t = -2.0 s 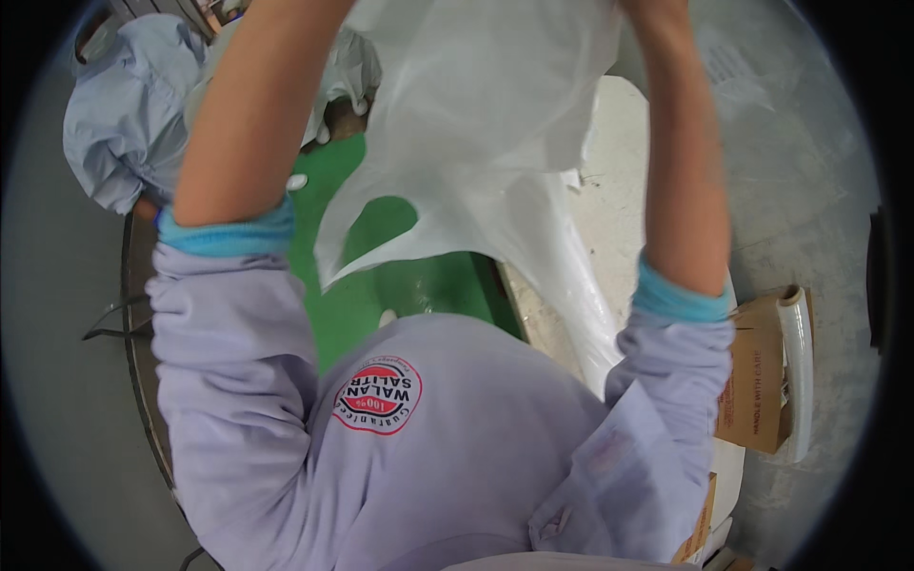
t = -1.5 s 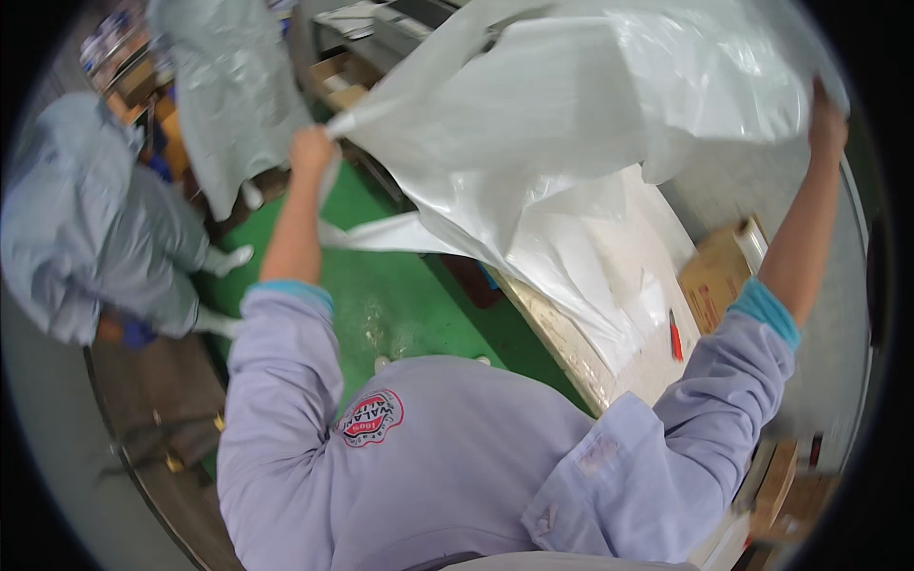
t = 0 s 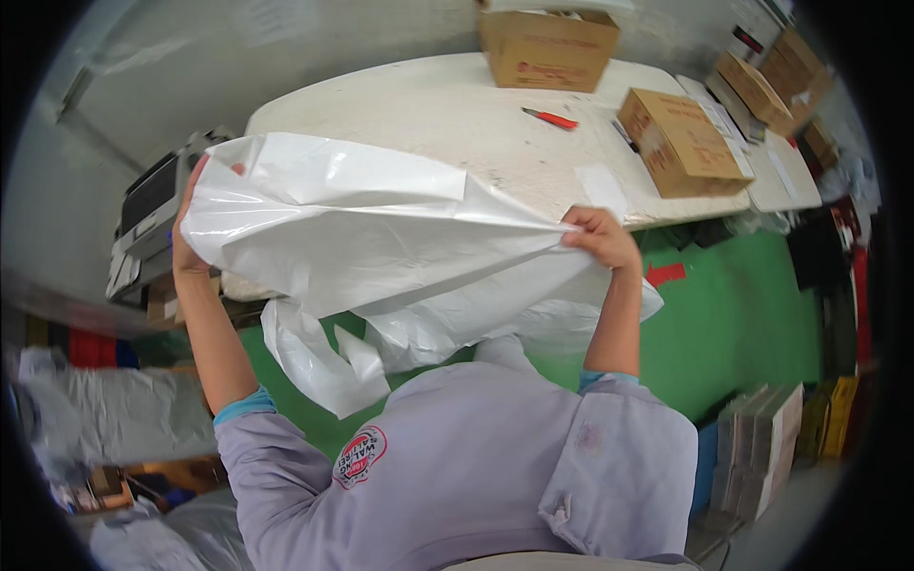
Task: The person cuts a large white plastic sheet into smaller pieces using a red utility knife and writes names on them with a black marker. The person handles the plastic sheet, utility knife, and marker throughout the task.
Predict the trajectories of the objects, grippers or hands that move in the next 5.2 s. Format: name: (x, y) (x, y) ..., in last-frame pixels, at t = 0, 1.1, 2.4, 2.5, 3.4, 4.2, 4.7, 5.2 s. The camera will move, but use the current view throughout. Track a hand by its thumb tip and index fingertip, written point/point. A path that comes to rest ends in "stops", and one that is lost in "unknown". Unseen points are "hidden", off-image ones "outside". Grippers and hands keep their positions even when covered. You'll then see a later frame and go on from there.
large white plastic apron sheet: (400, 250) (468, 208) (354, 174) (354, 174) (391, 176) (409, 122) (402, 116) (341, 114)
black marker: (626, 136) (627, 154) (416, 164) (412, 159) (457, 147) (467, 84) (461, 128) (493, 158)
black marker cap: (634, 147) hidden (437, 198) (438, 197) (357, 237) (334, 122) (377, 212) (374, 200)
left hand: (205, 185)/(219, 152) (313, 169)/(303, 163) (428, 187)/(418, 191) (428, 178)/(424, 196) (363, 226)/(355, 232) (345, 122)/(338, 127) (385, 208)/(372, 212) (375, 201)/(366, 200)
right hand: (560, 236)/(562, 233) (615, 153)/(620, 155) (411, 142)/(416, 162) (401, 137)/(413, 156) (473, 138)/(464, 142) (468, 95)/(461, 88) (449, 143)/(456, 135) (479, 177)/(483, 169)

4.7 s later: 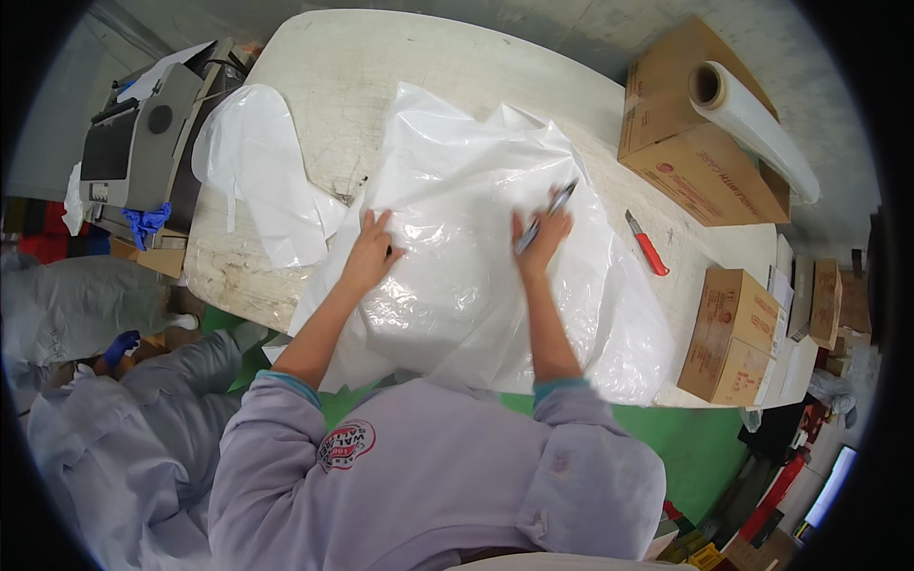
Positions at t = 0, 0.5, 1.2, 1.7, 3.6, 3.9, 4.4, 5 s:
large white plastic apron sheet: (471, 257) (393, 233) stops
black marker: (546, 217) (560, 275) (448, 168) (471, 141) (422, 227) (418, 229) stops
black marker cap: (390, 250) (390, 234) (363, 223) (358, 209) (354, 174) stops
left hand: (401, 253)/(383, 253) (391, 243)/(380, 236) (368, 230)/(358, 221) (361, 218)/(354, 209) (365, 187)/(350, 183) stops
right hand: (520, 213)/(534, 212) (529, 274)/(540, 270) (431, 190)/(435, 176) (452, 158)/(459, 141) (409, 222)/(422, 223) stops

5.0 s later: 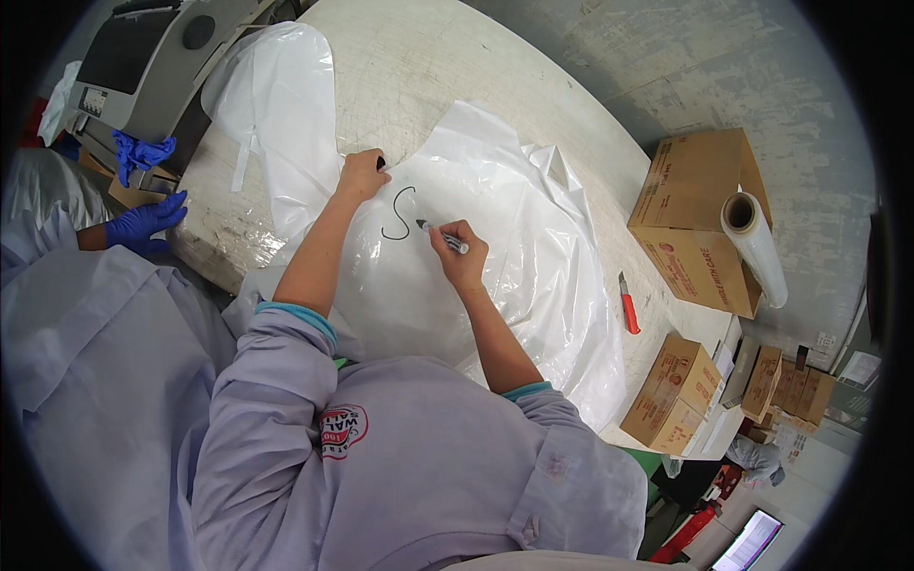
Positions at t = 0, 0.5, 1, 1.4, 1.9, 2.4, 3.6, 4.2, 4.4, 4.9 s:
black marker: (443, 237) (453, 244) (464, 241) (464, 271) (482, 253) (494, 254) (409, 281) (429, 276) (420, 285) (436, 278)
black marker cap: (381, 163) (381, 163) (379, 161) (380, 161) (376, 164) (377, 163) (348, 195) stops
right hand: (434, 229)/(443, 233) (444, 235)/(453, 241) (452, 232)/(461, 236) (455, 261)/(463, 265) (476, 243)/(483, 249) (486, 245)/(492, 250) (394, 276)/(405, 276) (420, 269)/(430, 276) (409, 280)/(420, 286) (428, 278)/(438, 283)

